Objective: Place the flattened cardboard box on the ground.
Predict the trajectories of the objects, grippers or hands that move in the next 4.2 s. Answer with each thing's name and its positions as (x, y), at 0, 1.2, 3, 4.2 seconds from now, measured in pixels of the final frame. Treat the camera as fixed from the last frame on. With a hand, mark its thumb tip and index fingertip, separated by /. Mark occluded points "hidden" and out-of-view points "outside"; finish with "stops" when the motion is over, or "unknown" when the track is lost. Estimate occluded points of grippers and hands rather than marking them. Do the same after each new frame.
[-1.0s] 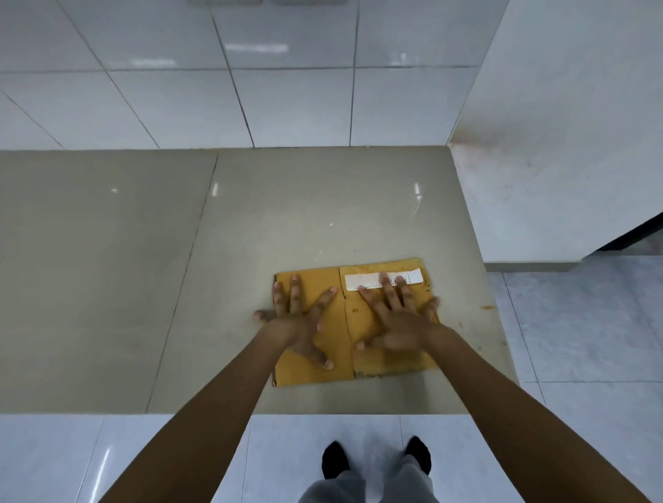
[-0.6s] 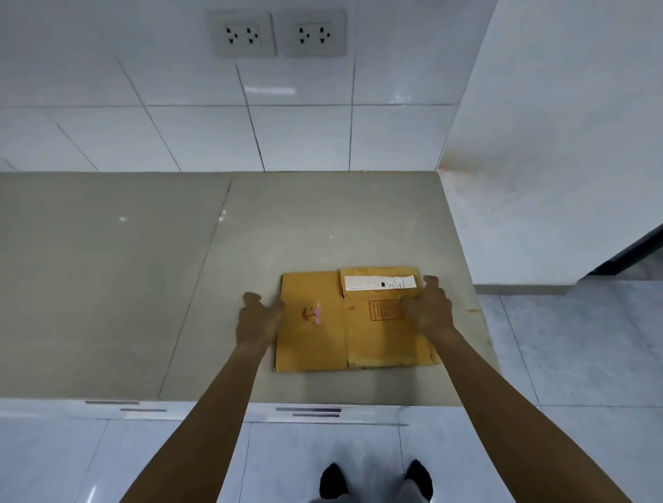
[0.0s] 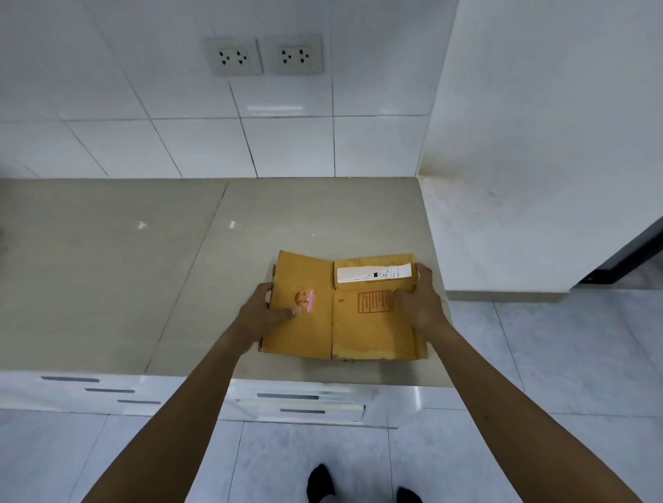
flattened brown cardboard box: (343, 307) (622, 446) (563, 293) (475, 319)
left hand: (300, 307)/(277, 286) (580, 476)/(516, 406) (532, 313)/(506, 280) (455, 331)/(450, 315)
right hand: (399, 291)/(411, 265) outside (595, 287)/(600, 262) (491, 319)/(494, 307)

